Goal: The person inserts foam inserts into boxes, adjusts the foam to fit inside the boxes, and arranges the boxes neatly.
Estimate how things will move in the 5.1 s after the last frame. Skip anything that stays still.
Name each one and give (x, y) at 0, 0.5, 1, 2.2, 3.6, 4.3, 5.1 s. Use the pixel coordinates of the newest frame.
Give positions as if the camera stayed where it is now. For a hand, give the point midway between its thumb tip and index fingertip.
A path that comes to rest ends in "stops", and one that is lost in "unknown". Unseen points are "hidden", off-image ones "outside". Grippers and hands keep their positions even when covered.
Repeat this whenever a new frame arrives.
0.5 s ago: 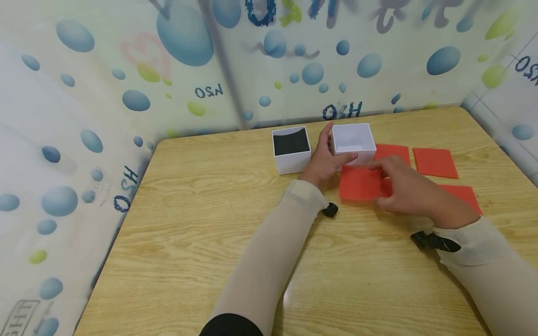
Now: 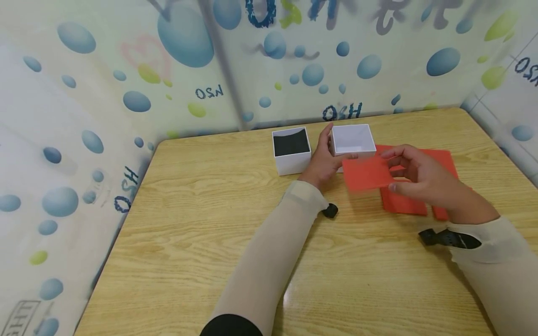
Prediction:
red foam sheet: (367, 174) (366, 154) (359, 135) (354, 144) stops
right hand: (379, 170) (378, 154) (370, 134) (364, 146) (392, 137) (390, 159) (392, 164)

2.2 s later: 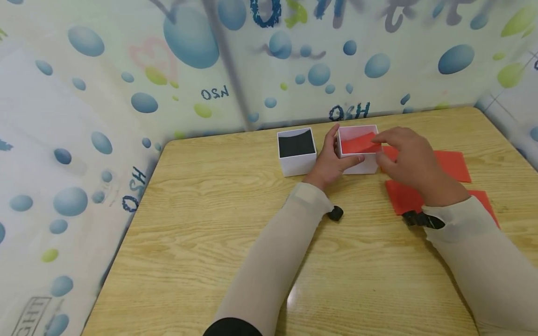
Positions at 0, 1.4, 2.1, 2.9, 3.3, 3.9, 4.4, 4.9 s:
red foam sheet: (389, 154) (389, 154) (389, 154) (394, 163) (395, 161) (403, 149) (386, 130) (365, 140)
right hand: (371, 147) (401, 138) (399, 160) (400, 165) (401, 162) (410, 146) (396, 127) (370, 137)

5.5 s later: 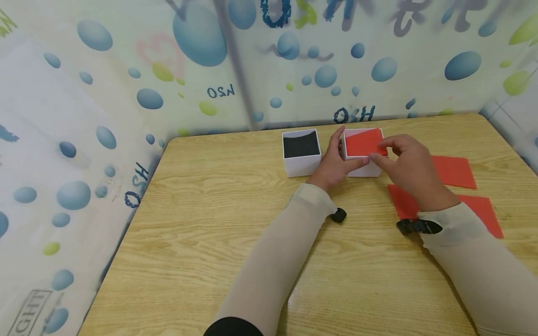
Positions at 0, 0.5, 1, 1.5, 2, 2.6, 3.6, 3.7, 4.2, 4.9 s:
red foam sheet: (403, 203) (403, 203) (403, 203) (403, 203) (403, 203) (403, 203) (414, 202) (414, 201) (411, 194) (434, 161)
right hand: (369, 152) (365, 158) (366, 159) (363, 162) (362, 161) (416, 168) (414, 204) (414, 203) (409, 195) (430, 157)

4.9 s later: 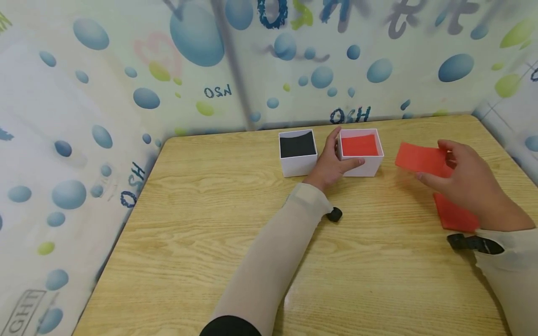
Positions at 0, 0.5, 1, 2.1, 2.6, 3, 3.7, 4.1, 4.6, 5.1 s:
red foam sheet: (423, 161) (403, 150) (379, 146) (361, 141) (361, 142) (361, 142) stops
right hand: (424, 158) (408, 147) (385, 143) (366, 138) (370, 139) (369, 141) (358, 155) (355, 159) (354, 161) (352, 165)

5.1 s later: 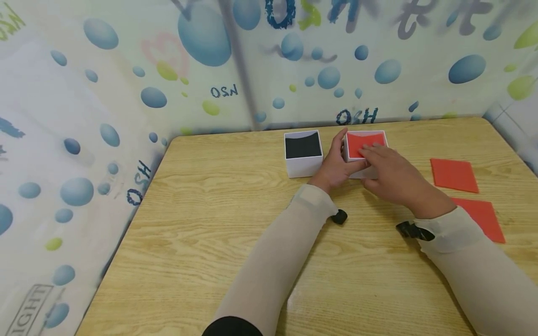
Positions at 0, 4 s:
red foam sheet: (455, 175) (435, 168)
right hand: (358, 167) (438, 180)

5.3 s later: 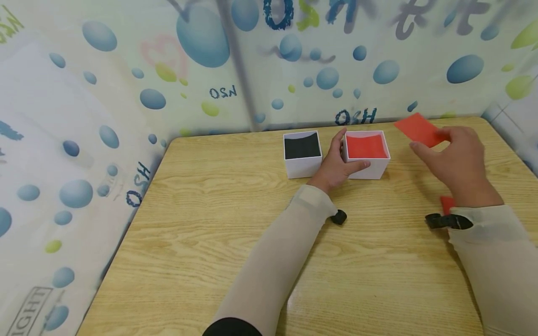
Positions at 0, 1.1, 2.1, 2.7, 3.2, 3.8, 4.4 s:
red foam sheet: (421, 131) (371, 143) (368, 145) stops
right hand: (422, 137) (380, 141) (379, 143) (376, 149) (370, 157) (367, 164) (370, 165)

